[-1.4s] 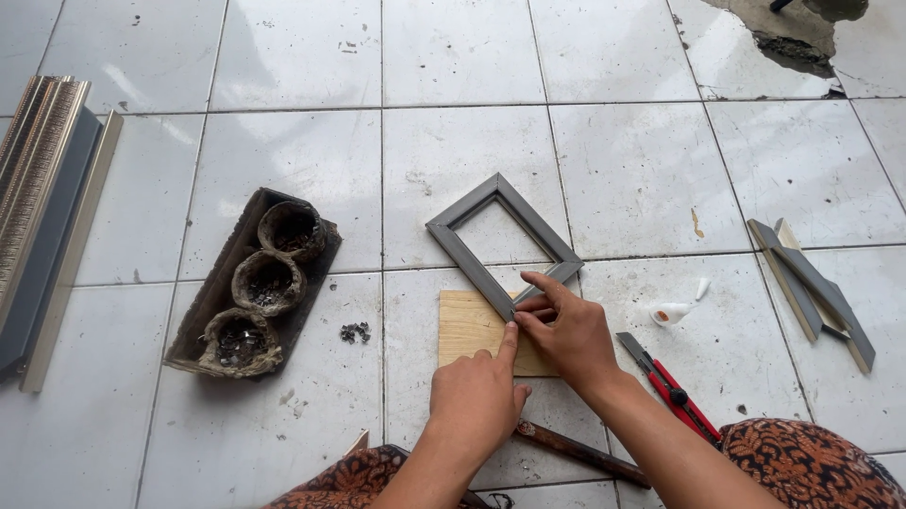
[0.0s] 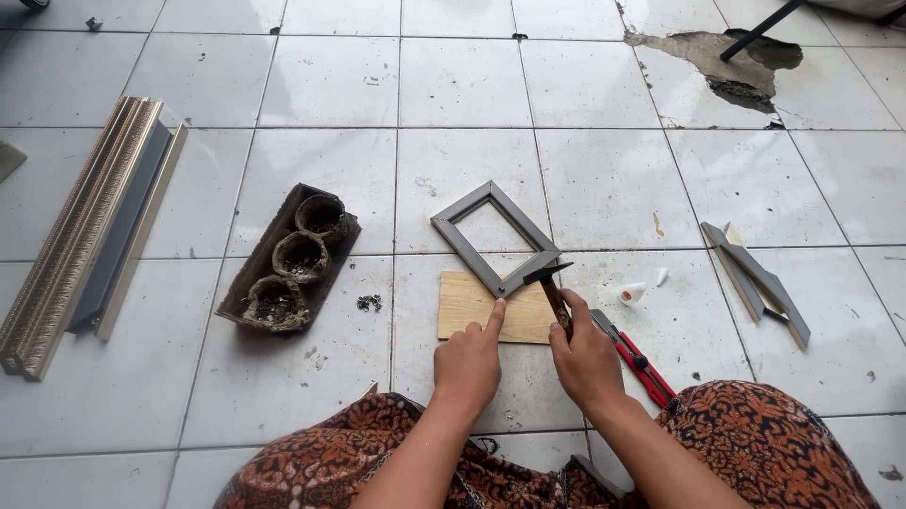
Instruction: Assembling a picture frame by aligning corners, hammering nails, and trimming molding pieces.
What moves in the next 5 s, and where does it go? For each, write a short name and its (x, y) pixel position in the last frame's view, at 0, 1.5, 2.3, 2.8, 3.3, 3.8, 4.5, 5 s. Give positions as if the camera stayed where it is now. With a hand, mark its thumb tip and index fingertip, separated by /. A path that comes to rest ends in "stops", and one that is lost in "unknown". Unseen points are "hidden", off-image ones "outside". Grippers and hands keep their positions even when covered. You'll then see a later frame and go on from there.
small gray picture frame: (494, 239) (488, 242) (478, 248) (485, 252) (485, 252) (485, 252) (485, 252) (481, 246)
hammer with wooden handle: (563, 314) (536, 315) (544, 341) (516, 420) (539, 440) (536, 449) (483, 438) (483, 438)
left hand: (481, 343)/(496, 303) (479, 357)/(487, 305) (474, 356)/(480, 307) (469, 385)/(464, 383) (522, 441)/(514, 442) (508, 440)/(501, 450) (526, 386)/(490, 343) (510, 375)/(486, 340)
right hand: (560, 327)/(567, 295) (532, 325)/(521, 281) (526, 330)/(528, 346) (504, 400)/(501, 397) (529, 397)/(524, 381) (541, 378)/(535, 362) (544, 330)/(539, 306) (519, 278)/(503, 266)

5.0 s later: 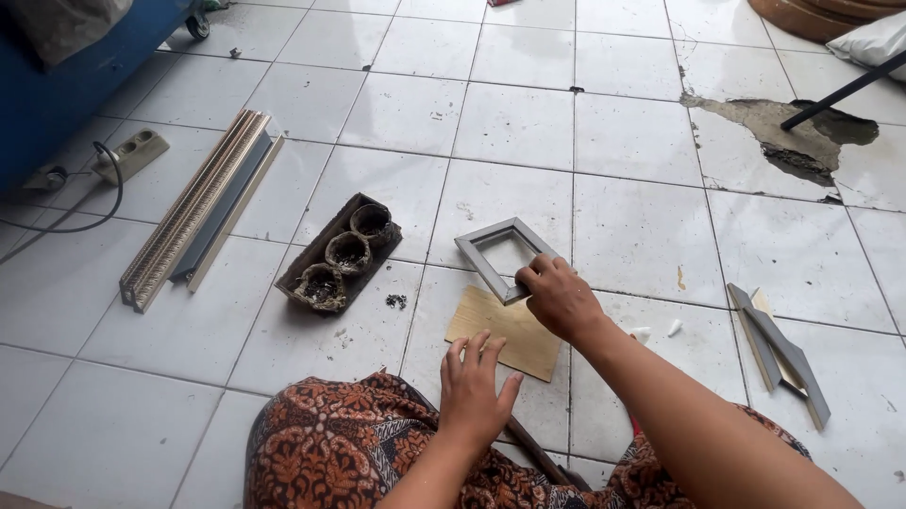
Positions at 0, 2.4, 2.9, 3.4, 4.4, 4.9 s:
small gray picture frame: (508, 260) outside outside outside outside hidden
left hand: (516, 376)/(499, 342) outside outside outside (465, 406)/(475, 373) (500, 423)/(496, 380)

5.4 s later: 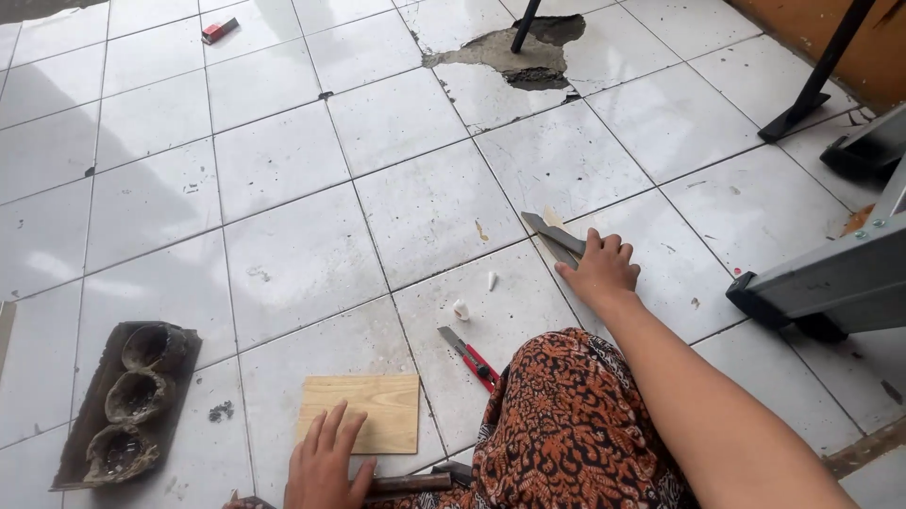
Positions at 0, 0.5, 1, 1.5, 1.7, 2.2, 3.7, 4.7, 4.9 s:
long gray mitered molding piece: (569, 243) (564, 234) (334, 369) (354, 386) stops
short gray mitered molding piece: (561, 252) (554, 233) (337, 373) (360, 420) stops
long beige mitered molding piece: hidden hidden (319, 360) (327, 377) (334, 343) (326, 290) (320, 295) (273, 316) (268, 317)
short beige mitered molding piece: hidden hidden hidden hidden hidden (392, 353) (392, 353) (376, 345) (346, 313)
left hand: (370, 465)/(360, 416) (401, 448)/(378, 399) (295, 408)/(290, 400) (257, 320)/(267, 312) (265, 305)/(272, 303) (314, 310)/(330, 279) (319, 311)/(331, 280) (277, 319)/(274, 289) (308, 298)/(319, 297)
right hand: (561, 264)/(594, 236) (547, 259)/(575, 230) (353, 408)/(344, 353) (334, 380)/(346, 371) (335, 349)/(347, 345) (356, 261)/(362, 255) (336, 250)/(352, 259) (395, 368)/(402, 351) (349, 322)/(364, 311)

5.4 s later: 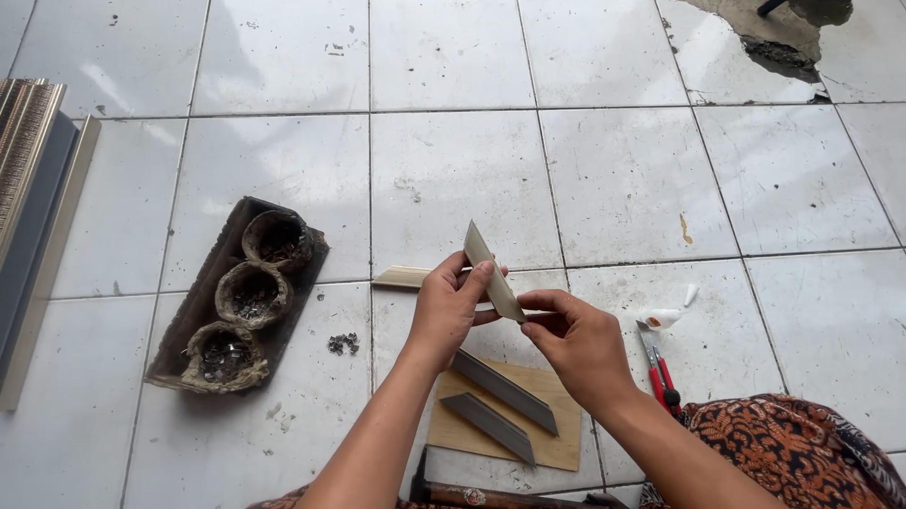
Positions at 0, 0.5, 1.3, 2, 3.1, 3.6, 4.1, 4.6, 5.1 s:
long beige mitered molding piece: (429, 280) (429, 280) (429, 280) (429, 280) (438, 277) (444, 297) stops
short beige mitered molding piece: (494, 273) (492, 269) (495, 275) (509, 296) (536, 242) (507, 265) stops
left hand: (490, 262)/(490, 255) (490, 260)/(490, 252) (497, 269)/(494, 259) (511, 289)/(508, 277) (488, 304)/(489, 265) (493, 321)/(489, 298) stops
right hand: (524, 329)/(521, 295) (527, 327)/(529, 298) (530, 328)/(533, 310) (522, 303)/(551, 290) (545, 271)/(541, 277) (517, 302)/(521, 302) (515, 296)/(520, 326) stops

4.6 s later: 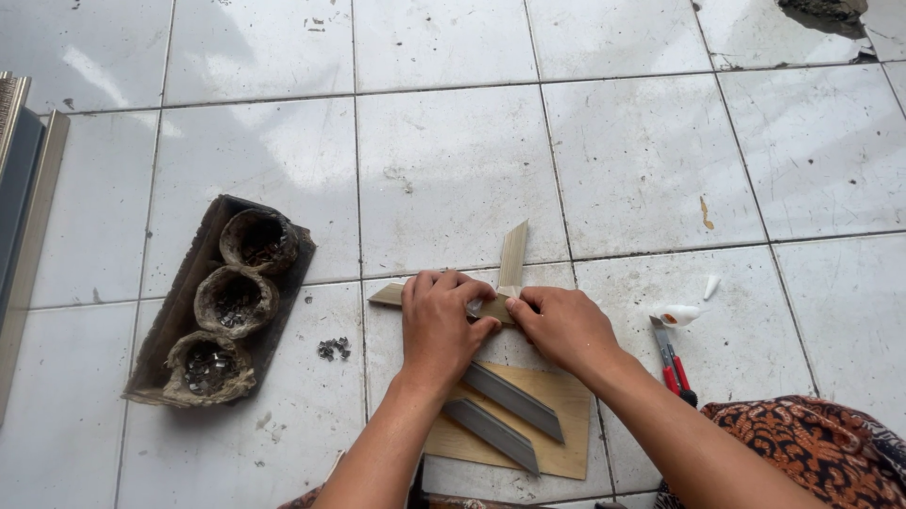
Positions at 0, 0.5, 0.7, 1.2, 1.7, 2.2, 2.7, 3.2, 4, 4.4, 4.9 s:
small white glue bottle: (678, 315) (678, 315) (678, 315) (678, 315) (678, 315) (678, 315) (678, 315) (685, 302) (519, 339) stops
long beige mitered molding piece: (440, 300) (443, 300) (442, 302) (436, 304) (433, 304) (430, 306) (426, 303) stops
short beige mitered molding piece: (511, 266) (514, 265) (513, 265) (505, 265) (503, 264) (500, 266) (493, 259) (489, 261) stops
left hand: (494, 321)/(491, 299) (494, 321)/(492, 300) (494, 323)/(493, 299) (488, 321)/(483, 305) (487, 325)/(497, 289) (483, 317)/(502, 308) (478, 310)/(498, 302) stops
right hand: (519, 301)/(527, 334) (521, 298)/(528, 336) (518, 300)/(528, 336) (513, 298)/(520, 332) (509, 302)/(517, 328) (504, 327)/(520, 339) (765, 331)/(768, 308) (669, 312)/(676, 298) (521, 359)/(533, 354) (519, 357)/(532, 354) (516, 354)/(531, 355)

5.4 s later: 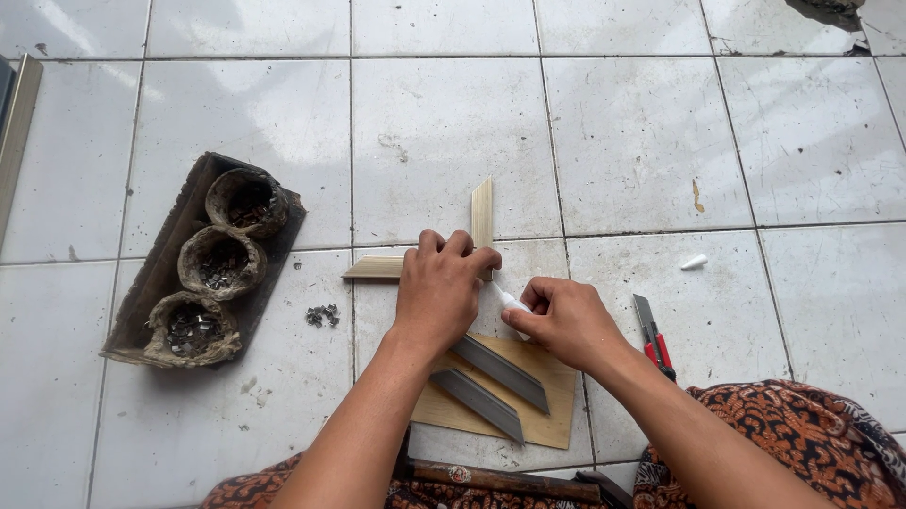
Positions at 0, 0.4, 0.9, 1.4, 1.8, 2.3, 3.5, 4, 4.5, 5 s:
red utility knife: (654, 339) (654, 339) (654, 339) (654, 339) (596, 369) (516, 321) (509, 310) (508, 312) (508, 312) (500, 316)
small white glue bottle: (512, 301) (511, 300) (619, 251) (626, 256) stops
long beige mitered molding piece: (415, 267) (414, 267) (416, 269) (414, 271) (414, 273) (418, 294) (440, 294) stops
short beige mitered molding piece: (481, 223) (481, 224) (484, 224) (480, 219) (476, 218) (449, 210) (434, 213) stops
left hand: (471, 274)/(489, 265) (470, 275)/(489, 266) (473, 274)/(494, 263) (473, 272)/(492, 259) (471, 273)/(491, 256) (471, 262)/(483, 239) (473, 260)/(473, 232) stops
right hand: (510, 319)/(525, 323) (512, 318)/(525, 322) (609, 265)/(624, 249) (662, 343)/(686, 315) (577, 359)/(585, 353) (500, 311)/(502, 306) (499, 294)/(504, 331) (499, 297)/(502, 331) (497, 298)/(502, 334) (489, 304)/(496, 330)

